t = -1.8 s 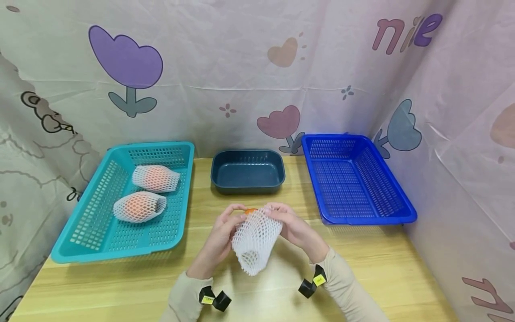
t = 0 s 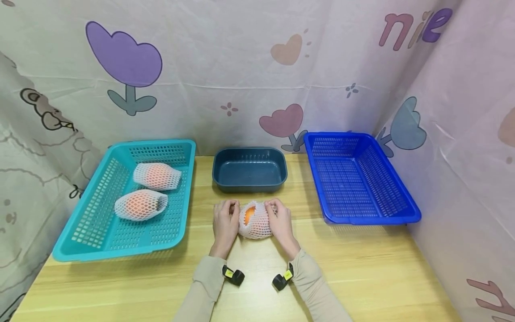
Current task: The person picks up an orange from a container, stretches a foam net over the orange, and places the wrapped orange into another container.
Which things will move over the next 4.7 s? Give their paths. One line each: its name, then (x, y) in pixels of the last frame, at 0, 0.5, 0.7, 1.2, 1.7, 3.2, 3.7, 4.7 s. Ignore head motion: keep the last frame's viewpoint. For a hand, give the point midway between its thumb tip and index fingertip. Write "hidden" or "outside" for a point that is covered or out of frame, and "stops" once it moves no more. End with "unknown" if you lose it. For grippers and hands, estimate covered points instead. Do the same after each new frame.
white foam net: (255, 221) (257, 219) (257, 218) (256, 219) (255, 218) (252, 211) (250, 204) (264, 206)
orange: (255, 222) (256, 220) (257, 219) (256, 219) (255, 218) (252, 212) (250, 205) (259, 208)
left hand: (232, 203) (252, 214) (255, 217) (253, 222) (251, 219) (250, 213) (247, 208) (255, 206)
right hand: (260, 205) (262, 205) (263, 208) (264, 207) (263, 219) (258, 221) (264, 207) (253, 199)

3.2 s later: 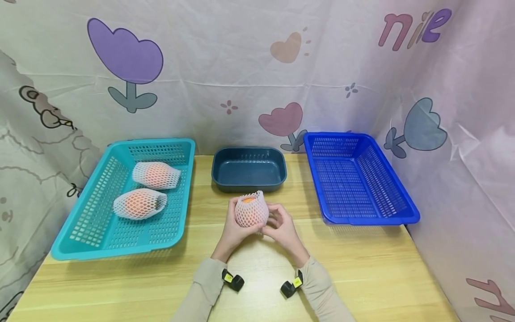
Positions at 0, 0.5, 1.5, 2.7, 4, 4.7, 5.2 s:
white foam net: (251, 211) (249, 204) (263, 205) (259, 194) (260, 193) (261, 192) (258, 195)
orange: (251, 211) (249, 205) (258, 207) (258, 193) (259, 192) (260, 191) (258, 194)
left hand: (249, 213) (246, 208) (254, 205) (242, 196) (245, 197) (243, 192) (245, 191)
right hand: (257, 221) (263, 207) (252, 199) (264, 188) (266, 188) (266, 190) (264, 197)

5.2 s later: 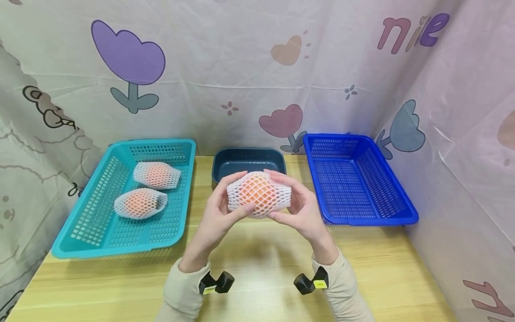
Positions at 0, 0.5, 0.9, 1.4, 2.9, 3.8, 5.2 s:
left hand: (245, 190) (245, 195) (245, 203) (244, 199) (245, 201) (248, 193) (249, 197)

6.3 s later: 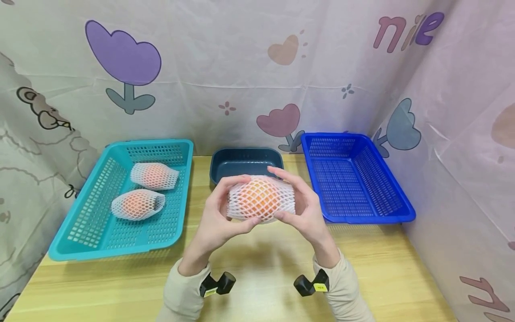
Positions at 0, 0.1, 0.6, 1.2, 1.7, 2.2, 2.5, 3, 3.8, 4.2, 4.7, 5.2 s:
white foam net: (261, 199) (262, 200) (260, 200) (264, 189) (260, 185) (261, 188) (260, 190) (259, 193) (258, 197) (258, 198) (258, 197) (255, 192)
orange: (260, 199) (261, 200) (260, 200) (264, 189) (263, 187) (261, 189) (260, 191) (259, 194) (258, 197) (258, 198) (258, 197) (255, 190)
left hand: (248, 202) (249, 204) (246, 201) (251, 195) (250, 190) (250, 195) (248, 196) (247, 200) (248, 201) (248, 203) (248, 202) (240, 187)
right hand: (269, 192) (269, 192) (267, 197) (273, 193) (273, 191) (271, 190) (269, 194) (271, 200) (269, 204) (268, 205) (268, 203) (277, 188)

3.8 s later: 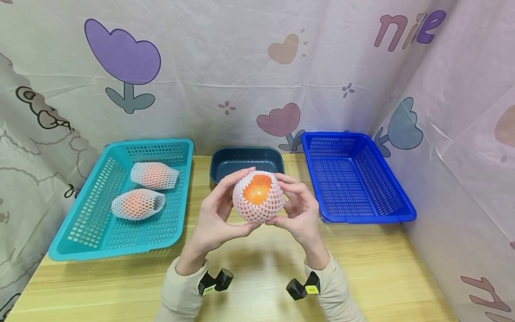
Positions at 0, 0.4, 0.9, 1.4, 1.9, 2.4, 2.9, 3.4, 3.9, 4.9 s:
white foam net: (258, 197) (258, 198) (258, 198) (256, 192) (255, 196) (262, 190) (260, 184) (257, 186) (257, 188) (259, 195)
orange: (258, 197) (258, 198) (258, 198) (256, 190) (256, 189) (262, 187) (260, 184) (257, 186) (257, 188) (254, 195)
left hand: (248, 201) (248, 203) (248, 202) (240, 187) (234, 181) (235, 176) (237, 178) (248, 185) (250, 192) (255, 199)
right hand: (269, 204) (269, 205) (269, 204) (278, 188) (264, 198) (273, 190) (268, 187) (265, 190) (266, 193) (262, 189)

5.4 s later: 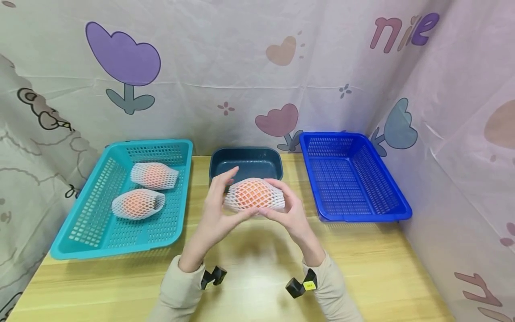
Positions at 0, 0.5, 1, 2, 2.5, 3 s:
white foam net: (254, 196) (240, 194) (183, 191) (141, 227) stops
orange: (253, 196) (240, 194) (183, 190) (142, 227) stops
left hand: (245, 193) (228, 190) (169, 184) (130, 220) (136, 220) (138, 218)
right hand: (257, 197) (244, 193) (187, 188) (136, 224) (139, 225) (141, 227)

